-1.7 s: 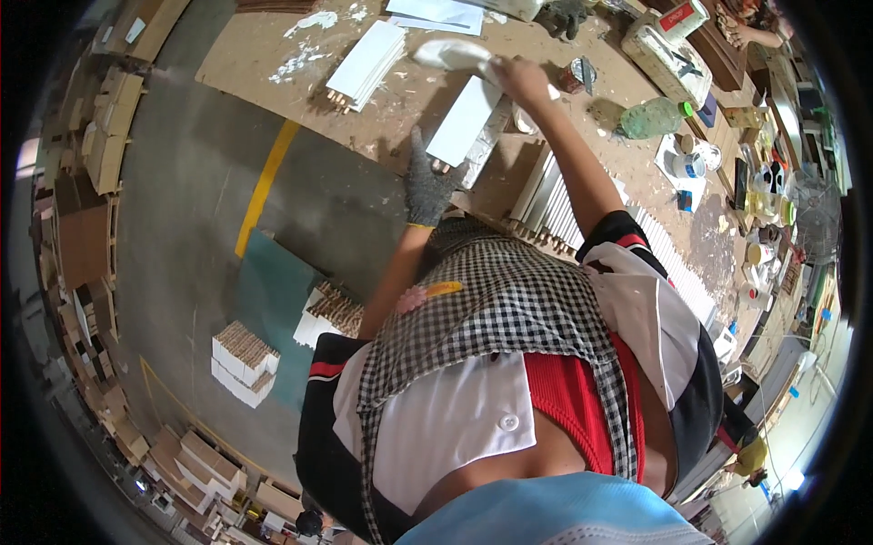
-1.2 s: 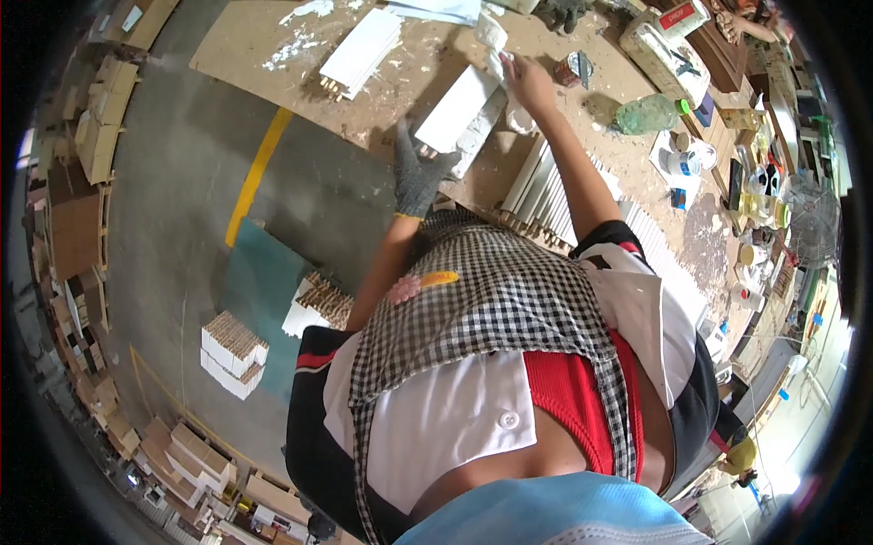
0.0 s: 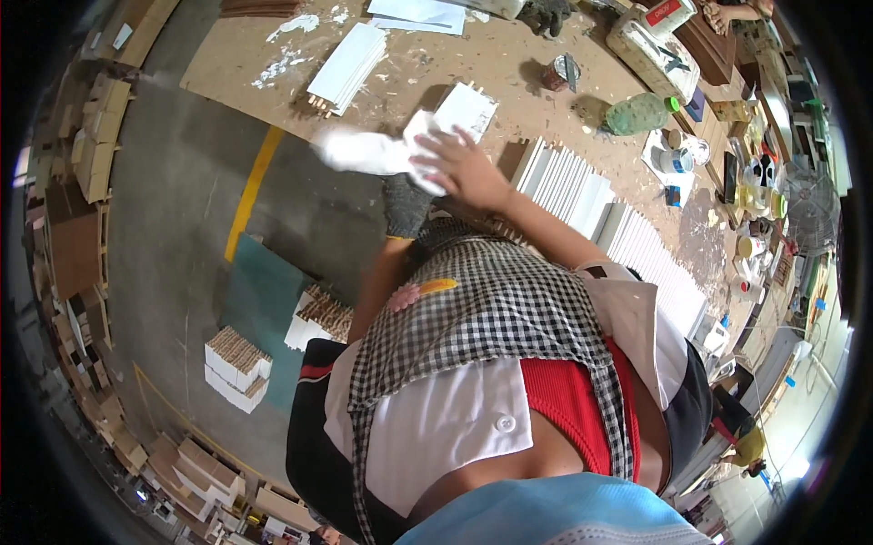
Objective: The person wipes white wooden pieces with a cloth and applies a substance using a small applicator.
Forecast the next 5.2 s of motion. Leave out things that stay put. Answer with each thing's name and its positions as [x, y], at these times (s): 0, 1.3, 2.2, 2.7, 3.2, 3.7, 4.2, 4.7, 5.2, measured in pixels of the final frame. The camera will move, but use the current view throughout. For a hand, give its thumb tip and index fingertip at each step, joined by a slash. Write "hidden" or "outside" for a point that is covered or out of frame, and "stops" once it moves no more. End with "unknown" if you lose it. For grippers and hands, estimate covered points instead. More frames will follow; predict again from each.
white cloth: [389, 150] [567, 106] [558, 227] stops
small blue applicator: [672, 195] [672, 195] [540, 102] [505, 78] [516, 106] [524, 100] [487, 83] [516, 110] [521, 113]
white doweled wooden slats: [456, 125] [440, 138] [454, 120] stops
left hand: [415, 164]/[420, 147] [433, 182]/[400, 149] [426, 158]/[412, 121] [432, 161]/[414, 123] stops
right hand: [432, 173]/[421, 156] [568, 105]/[557, 102] [534, 121]/[537, 93] [508, 98]/[506, 70] [509, 118]/[517, 93] [521, 114]/[525, 90] [509, 90]/[488, 69] [511, 121]/[516, 99] [513, 126]/[522, 104]

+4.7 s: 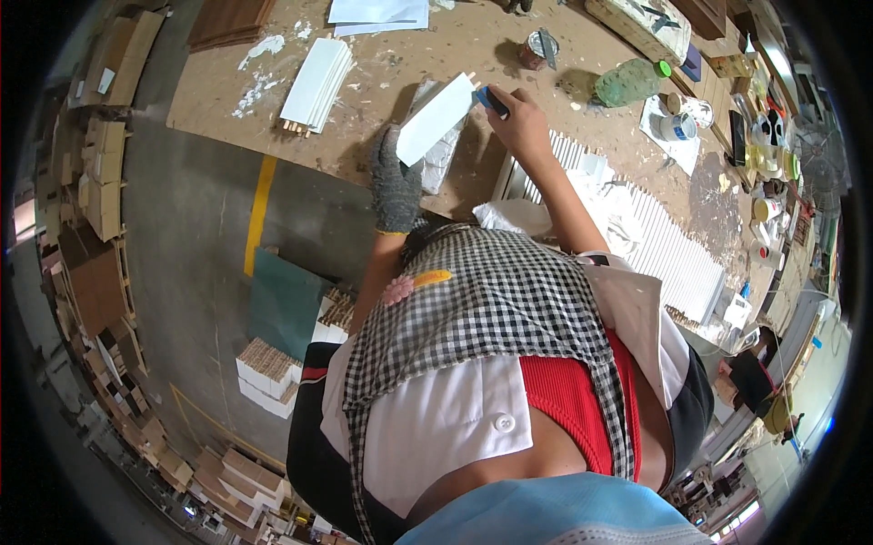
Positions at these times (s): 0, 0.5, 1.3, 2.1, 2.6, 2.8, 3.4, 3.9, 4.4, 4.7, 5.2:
white cloth: [593, 215] [593, 215] [593, 215] [593, 215] [593, 215] [593, 215] [581, 215] [567, 209] [442, 84] [489, 42] [446, 60]
small blue applicator: [488, 99] [494, 102] [379, 132] [384, 175] [517, 137] [633, 148] [661, 166] stops
white doweled wooden slats: [435, 120] [436, 120] [427, 118] [422, 119] [431, 126] [422, 130] [429, 128] [429, 130] [428, 129] [416, 131] [419, 128]
left hand: [419, 163]/[395, 130] [421, 159]/[395, 129] [399, 146]/[388, 123] [419, 156]/[367, 125] [425, 174]/[384, 135] [409, 181]/[373, 147] [426, 177]/[384, 141] [430, 170]/[384, 140] [440, 168]/[388, 141] [419, 169]/[391, 151] [399, 163]/[412, 161]
right hand: [489, 109]/[490, 85] [492, 114]/[499, 90] [416, 131]/[393, 111] [433, 162]/[403, 153] [532, 151]/[524, 124] [623, 162]/[628, 158] [532, 230]/[527, 203] [567, 197]/[567, 165] [434, 111]/[429, 99] [510, 40]/[494, 52] [472, 51]/[479, 59]

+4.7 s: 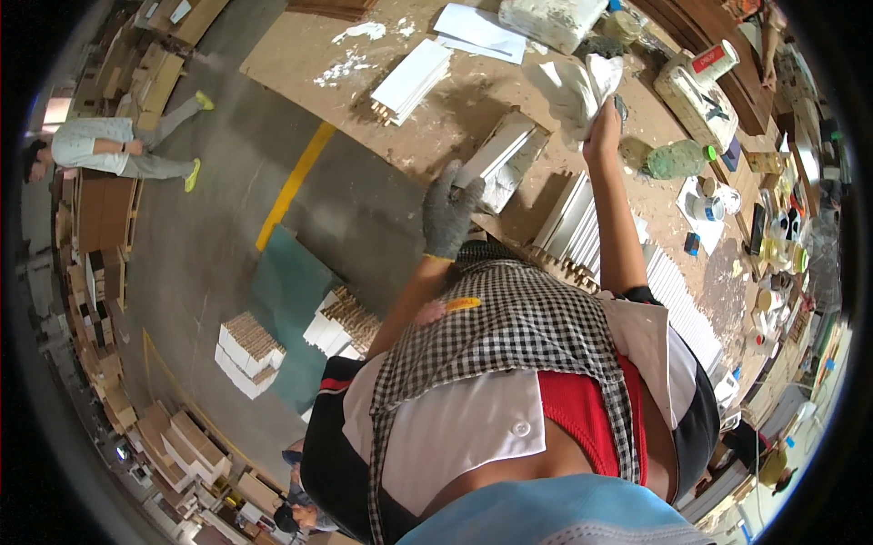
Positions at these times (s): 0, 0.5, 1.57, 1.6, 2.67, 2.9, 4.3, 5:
white cloth: [580, 93] [532, 97] [721, 292] [718, 290] [575, 113] [480, 151] [705, 141] [734, 195]
white doweled wooden slats: [495, 151] [497, 150] [433, 71] [412, 70] stops
white doweled wooden slats: hidden hidden [561, 211] [561, 211] [489, 136] [500, 146] [503, 149] [496, 155]
left hand: [484, 189]/[460, 163] [466, 177]/[477, 179] [419, 85]/[387, 41] [421, 81]/[387, 35] [492, 170]/[480, 146] [463, 163]/[478, 147] [494, 192]/[463, 153] [484, 210]/[440, 166]
right hand: [596, 97]/[578, 103] [555, 96]/[558, 105] [731, 309]/[731, 282] [729, 311]/[729, 286] [578, 142]/[570, 126] [484, 165]/[484, 145] [705, 158]/[722, 155] [724, 192]/[725, 194]

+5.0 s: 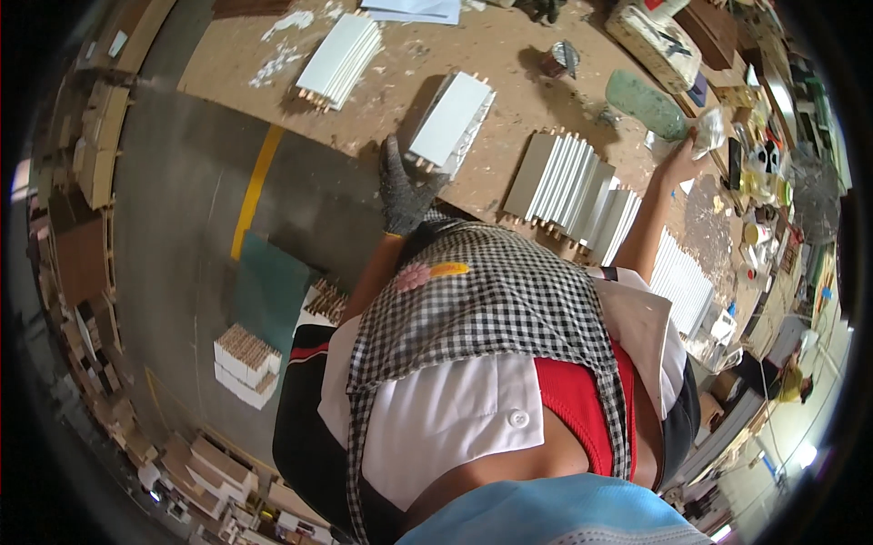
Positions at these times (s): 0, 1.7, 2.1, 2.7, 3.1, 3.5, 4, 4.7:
white cloth: [707, 132] [488, 72] [393, 135] [520, 66] [481, 71] [531, 60] [503, 61] [676, 181]
white doweled wooden slats: [449, 120] [467, 114] [455, 107] [462, 124] [461, 129] [460, 122] [452, 115] [342, 45]
left hand: [445, 178]/[392, 141] [466, 153]/[435, 121] [429, 143]/[421, 126] [455, 171]/[441, 137] [460, 166]/[420, 127] [452, 167]/[420, 133] [425, 153]/[419, 139] [470, 147]/[460, 114]
right hand: [696, 131]/[696, 132] [504, 89]/[507, 81] [433, 139]/[430, 114] [528, 89]/[519, 75] [489, 99]/[493, 80] [540, 57]/[540, 66] [529, 44]/[524, 58] [692, 196]/[686, 174]

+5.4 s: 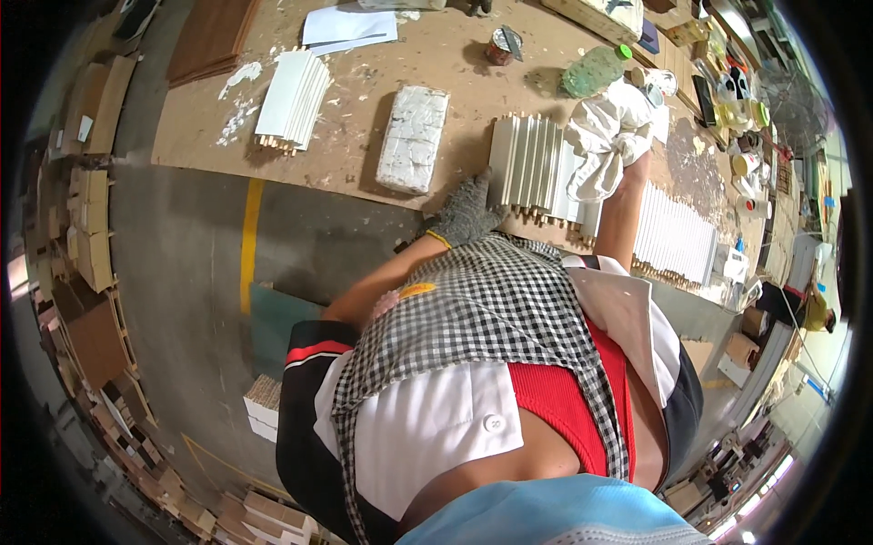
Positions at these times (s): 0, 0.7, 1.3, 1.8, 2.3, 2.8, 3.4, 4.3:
white cloth: [608, 134] [526, 83] [404, 136] [601, 1] [620, 38] [610, 92] [625, 32] [409, 134]
green plastic bottle: [595, 69] [595, 69] [595, 69] [595, 69] [598, 71] [644, 68] [579, 67] [586, 65]
white doweled wooden slats: [501, 162] [415, 131] [410, 125] [412, 135] [411, 134] [406, 135] [409, 135] [412, 127]
left hand: [505, 206]/[486, 171] [401, 165]/[379, 143] [376, 172]/[383, 147] [420, 180]/[371, 154] [418, 177]/[371, 155] [415, 180]/[367, 159] [419, 184]/[383, 159] [411, 169]/[398, 153]
right hand: [640, 124]/[620, 104] [564, 74]/[543, 67] [406, 169]/[389, 152] [608, 28]/[615, 27] [626, 55]/[647, 50] [635, 83]/[620, 70] [609, 42]/[616, 35] [410, 182]/[388, 171]

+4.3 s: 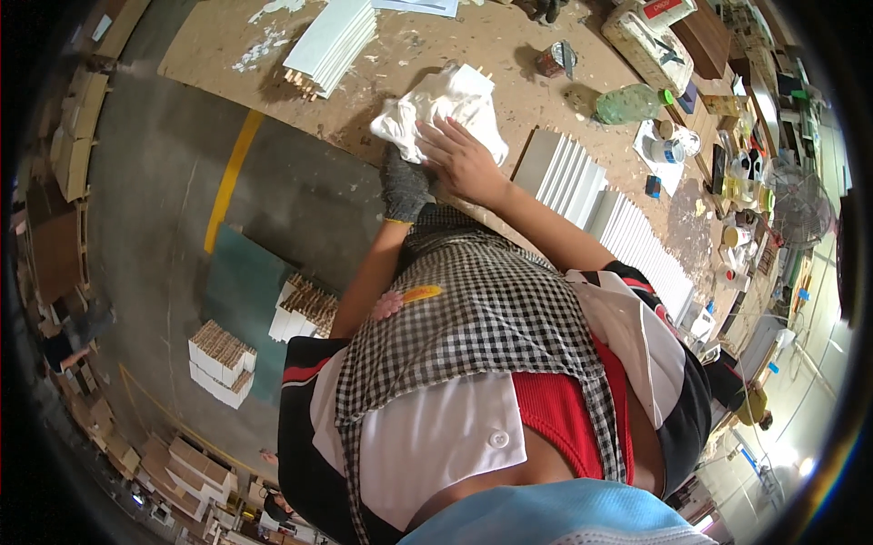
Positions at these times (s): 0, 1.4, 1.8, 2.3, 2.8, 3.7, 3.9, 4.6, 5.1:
white cloth: [439, 113] [447, 73] [437, 92] [526, 68] [445, 120] [517, 130] stops
small blue applicator: [653, 185] [653, 185] [653, 185] [653, 185] [653, 185] [654, 190] [646, 160] [455, 159] [636, 183]
white doweled wooden slats: [450, 106] [428, 108] [439, 116] [454, 117] [456, 111] [443, 112] [437, 113] [448, 109] [429, 116]
left hand: [434, 148]/[425, 128] [418, 126]/[391, 109] [424, 139]/[403, 115] [440, 163]/[415, 129] [407, 144]/[406, 122] [403, 127]/[426, 134] [405, 132]/[415, 138] [418, 130]/[428, 134] [417, 162]/[410, 143]
right hand: [431, 162]/[413, 143] [473, 85]/[478, 74] [446, 109]/[439, 87] [531, 80]/[521, 78] [420, 162]/[407, 146] [650, 191]/[661, 190] [637, 168]/[646, 159] [467, 183]/[456, 150] [633, 189]/[638, 176]

